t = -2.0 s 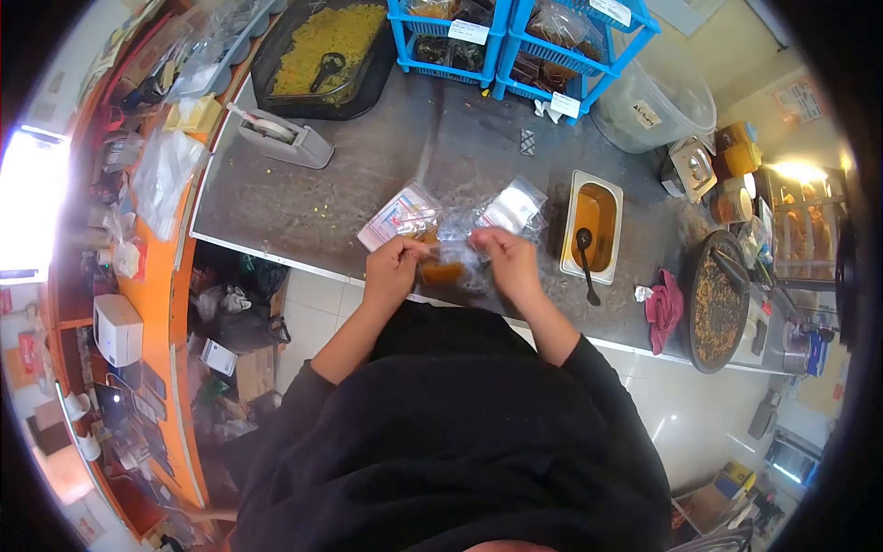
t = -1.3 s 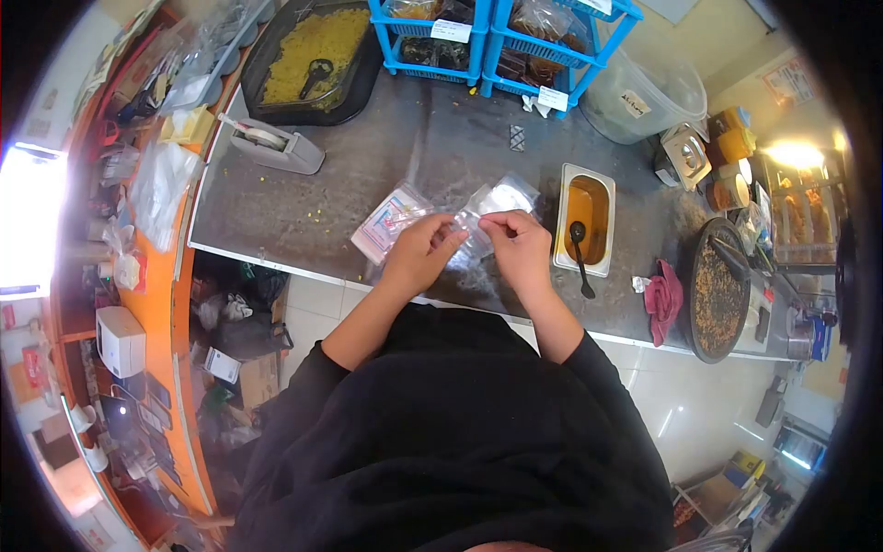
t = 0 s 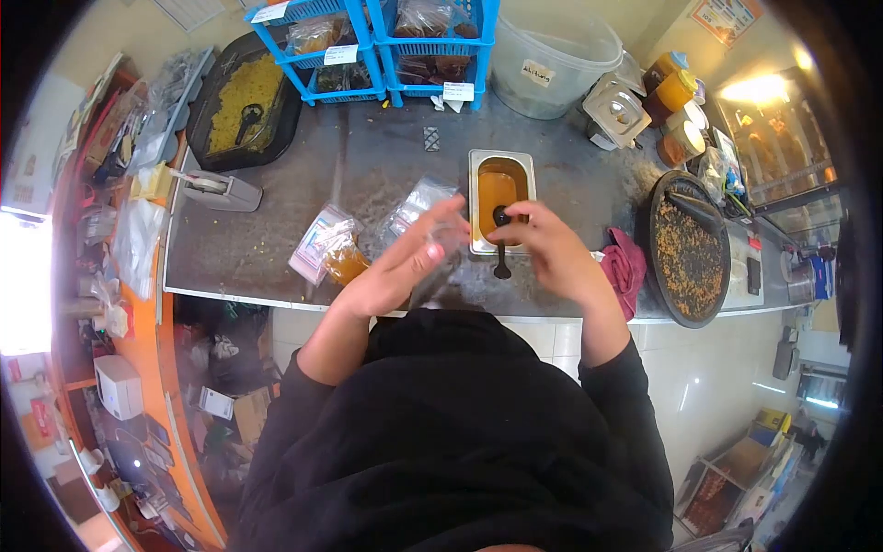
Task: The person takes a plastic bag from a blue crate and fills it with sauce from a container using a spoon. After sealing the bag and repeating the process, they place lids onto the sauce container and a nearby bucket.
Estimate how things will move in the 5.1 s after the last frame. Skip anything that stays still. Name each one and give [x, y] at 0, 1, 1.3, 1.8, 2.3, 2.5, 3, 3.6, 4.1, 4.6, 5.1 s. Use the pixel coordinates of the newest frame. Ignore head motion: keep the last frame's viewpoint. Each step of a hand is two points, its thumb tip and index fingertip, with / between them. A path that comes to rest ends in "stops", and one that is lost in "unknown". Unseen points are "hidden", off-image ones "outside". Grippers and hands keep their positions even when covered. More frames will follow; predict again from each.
black ladle: [501, 240] [539, 228] [552, 216] [583, 194] [578, 186] [570, 193] [492, 236] stops
small clear zip bag: [444, 251] [435, 216] [456, 211] [501, 207] [502, 202] [497, 202] [499, 205] [466, 222] [407, 244] [373, 274] [354, 257]
left hand: [434, 247]/[461, 204] [457, 232]/[430, 175] [483, 229]/[457, 175] [523, 223]/[502, 172] [521, 219]/[499, 171] [516, 217]/[495, 168] [519, 215]/[501, 166] [439, 207]/[438, 197] [372, 234]/[368, 230] [332, 263]/[339, 261] [333, 239]/[318, 228]
right hand: [529, 253]/[507, 238] [571, 218]/[567, 218] [595, 210]/[591, 209] [637, 205]/[636, 196] [627, 192]/[620, 188] [608, 198]/[605, 194] [514, 221]/[513, 206] [471, 208]/[474, 198] [386, 239]/[385, 232] [388, 241]/[385, 239] [410, 215]/[413, 213]

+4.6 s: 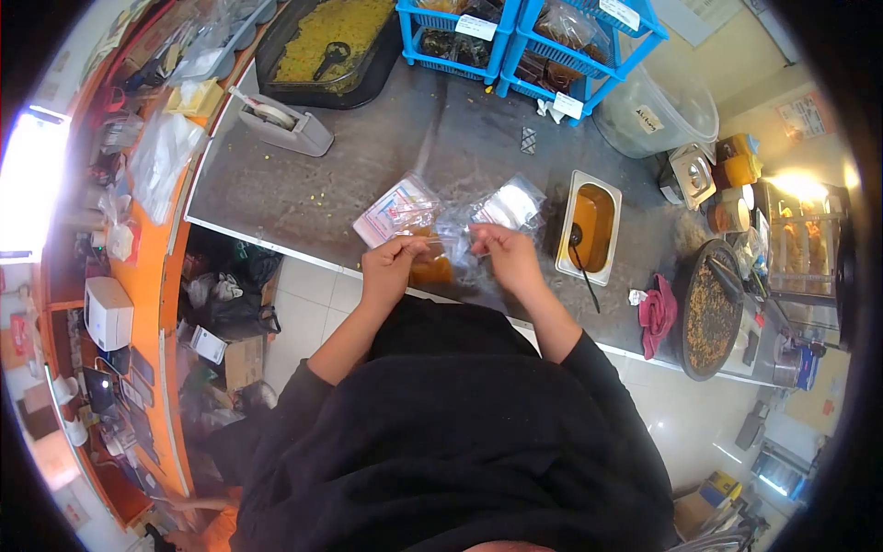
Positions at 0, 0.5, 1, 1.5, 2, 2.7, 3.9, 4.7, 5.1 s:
black ladle: [582, 265] [582, 265] [582, 265] [582, 265] [582, 265] [612, 256] [610, 258] [680, 258] [668, 246]
small clear zip bag: [439, 258] [426, 236] [418, 237] stops
small clear zip bag: hidden [492, 222] [509, 260] [551, 271] [578, 306] [560, 238] [559, 228] [617, 234] [615, 234]
left hand: [420, 242]/[425, 241] [426, 217]/[412, 200] [507, 245]/[500, 250] [538, 250]/[518, 253] [593, 295]/[604, 275] [568, 269]/[568, 196] [570, 253]/[564, 200] [624, 256]/[617, 209] [624, 255]/[620, 204]
right hand: [479, 234]/[473, 230] [505, 215]/[507, 212] [510, 258]/[516, 247] [568, 275]/[570, 272] [605, 298]/[603, 285] [629, 252]/[625, 248] [638, 257]/[632, 253] [708, 281]/[709, 273] [705, 269]/[703, 259]

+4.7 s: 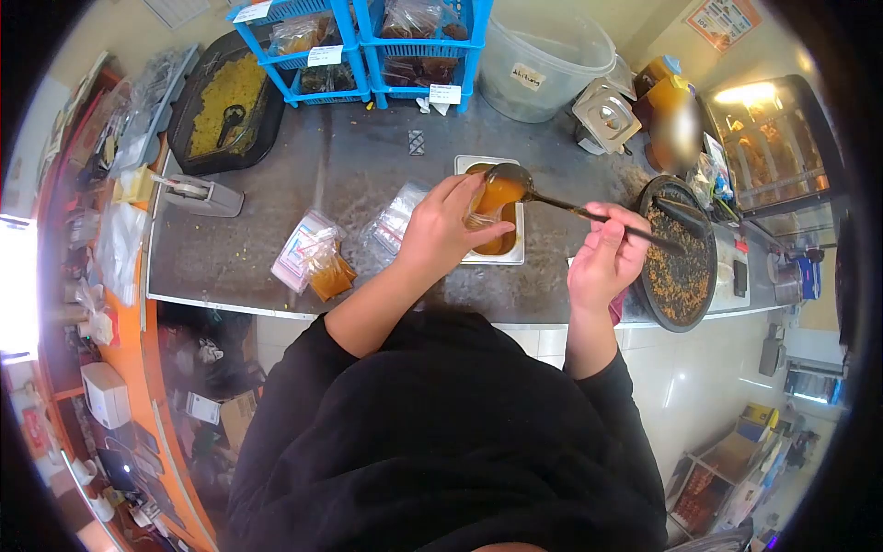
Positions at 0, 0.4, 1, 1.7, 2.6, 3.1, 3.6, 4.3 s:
black ladle: [574, 208] [567, 200] [482, 248] stops
small clear zip bag: [486, 207] [482, 208] [480, 215] [419, 247] [350, 286] [332, 270] [325, 267] [325, 267]
small clear zip bag: hidden hidden hidden hidden hidden [395, 232] [360, 267] [417, 264]
left hand: [506, 228]/[481, 180] [505, 226]/[481, 175] [502, 233]/[485, 173] [394, 234]/[394, 230] [326, 289]/[327, 287] [315, 254]/[298, 248] [359, 255]/[358, 267] [404, 244]/[389, 248]
right hand: [615, 223]/[615, 212] [616, 211]/[612, 199] [508, 243]/[508, 231] [430, 236]/[437, 228] [356, 269]/[356, 272] [407, 229]/[408, 227] [364, 260]/[367, 252] [431, 286]/[431, 286]

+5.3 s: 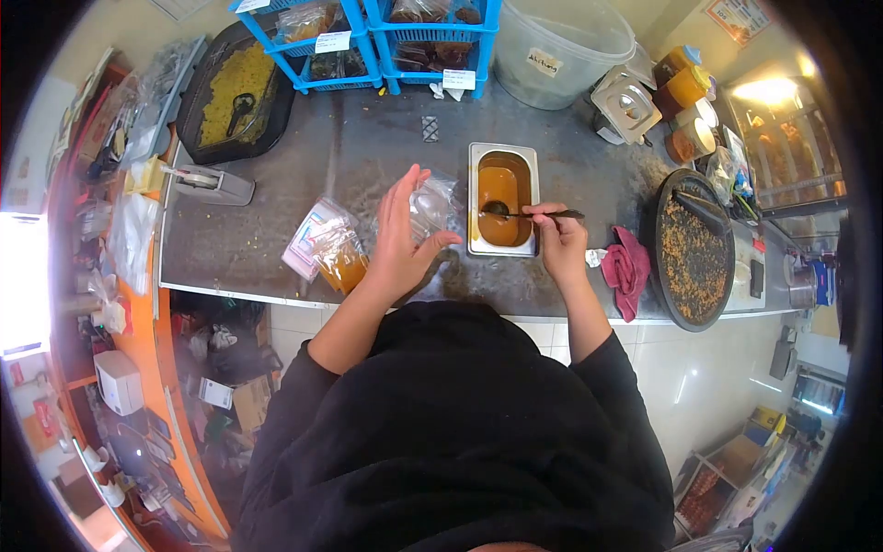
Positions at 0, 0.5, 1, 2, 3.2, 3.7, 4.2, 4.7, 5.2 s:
black ladle: [527, 215] [542, 227] [578, 205] [589, 194] hidden [491, 231] stops
small clear zip bag: [429, 217] [436, 214] [482, 212] [494, 199] [412, 235] [365, 267] [349, 261] [341, 258] [341, 258]
small clear zip bag: hidden hidden hidden hidden hidden hidden [408, 218] [380, 252] [425, 268]
left hand: [458, 236]/[414, 166] [466, 235]/[434, 176] [500, 232]/[482, 177] [514, 222]/[492, 168] [392, 227]/[395, 223] [348, 269]/[350, 266] [331, 254]/[321, 243] [375, 249]/[372, 259] [417, 265]/[404, 276]
right hand: [540, 214]/[532, 210] [575, 219]/[570, 216] [624, 205]/[622, 198] [640, 211]/[639, 201] [421, 224]/[422, 217] [374, 261]/[376, 260] [422, 217]/[423, 214] [377, 251]/[382, 239] [438, 262]/[440, 261]

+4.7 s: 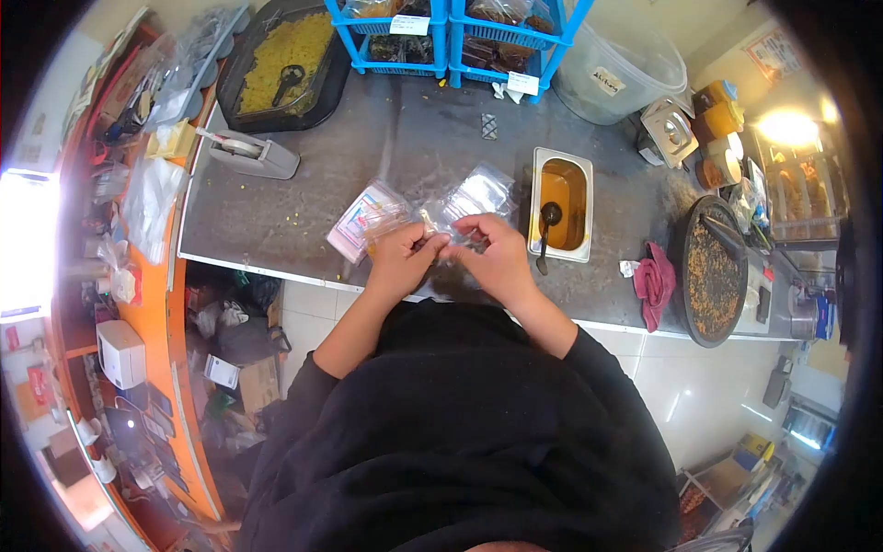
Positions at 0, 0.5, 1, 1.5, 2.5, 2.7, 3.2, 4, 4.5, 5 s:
black ladle: [545, 237] [545, 237] [545, 237] [578, 221] [614, 221] [640, 215] [639, 245] hidden hidden [549, 235]
small clear zip bag: [450, 241] [496, 258] [534, 299] [485, 217] [528, 213] [553, 211] [564, 205] [563, 205] [510, 233] [424, 270]
left hand: [442, 238]/[437, 248] [495, 258]/[480, 268] [556, 299]/[575, 267] [517, 247]/[478, 170] [556, 238]/[532, 159] [576, 239]/[560, 151] [591, 234]/[565, 144] [592, 225]/[580, 153] [502, 220]/[503, 209] [401, 255]/[402, 247]
right hand: [451, 240]/[456, 229] [522, 258]/[525, 257] [559, 303]/[551, 288] [588, 230]/[584, 222] [662, 226]/[657, 225] [695, 228]/[689, 223] [677, 284]/[684, 288] [584, 233]/[588, 220] [532, 225]/[536, 214] [412, 256]/[411, 247]

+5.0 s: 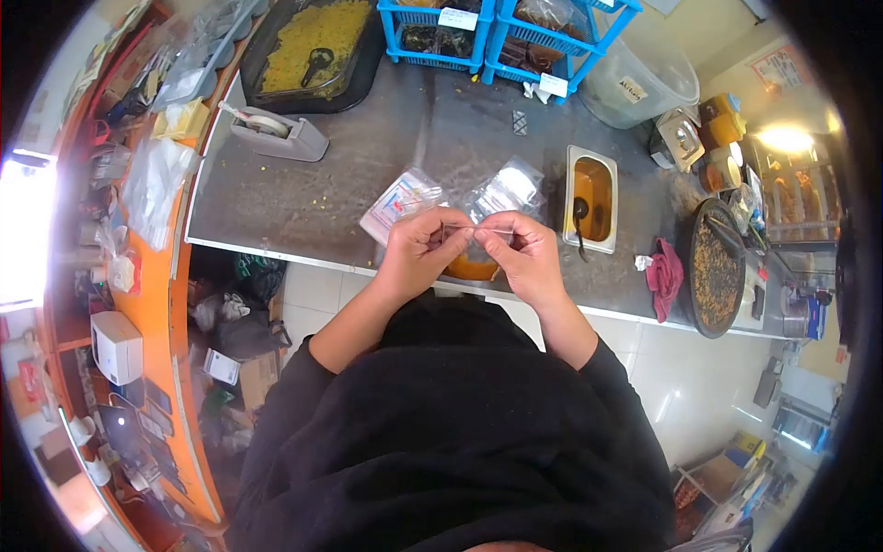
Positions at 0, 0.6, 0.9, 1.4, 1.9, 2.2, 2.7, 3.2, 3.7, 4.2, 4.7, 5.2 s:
black ladle: [579, 228] [579, 228] [579, 228] [579, 228] [579, 228] [579, 228] [579, 228] [604, 219] [605, 220] [673, 213] [663, 200] [615, 217]
small clear zip bag: [473, 254] [445, 243] [447, 243] [432, 235] stops
small clear zip bag: hidden [499, 205] [497, 205] [493, 263] [562, 279] [594, 318] [564, 229] [554, 211] [558, 213] [612, 215] [606, 212] [585, 203]
left hand: [466, 235]/[466, 227] [433, 239]/[425, 233] [437, 230]/[423, 213] [496, 252]/[486, 261] [550, 259]/[536, 260] [621, 309]/[627, 282] [583, 240]/[540, 185] [565, 230]/[542, 168] [570, 231]/[542, 165] [617, 233]/[598, 161] [614, 229]/[591, 158] [595, 219]/[567, 151]
right hand: [479, 236]/[477, 227] [510, 203]/[511, 200] [513, 203]/[514, 201] [494, 265]/[497, 252] [582, 293]/[582, 289] [605, 309]/[601, 297] [603, 238]/[602, 227] [623, 218]/[620, 215] [637, 215]/[632, 214] [704, 223]/[703, 216] [702, 210]/[697, 202] [639, 215]/[637, 211]

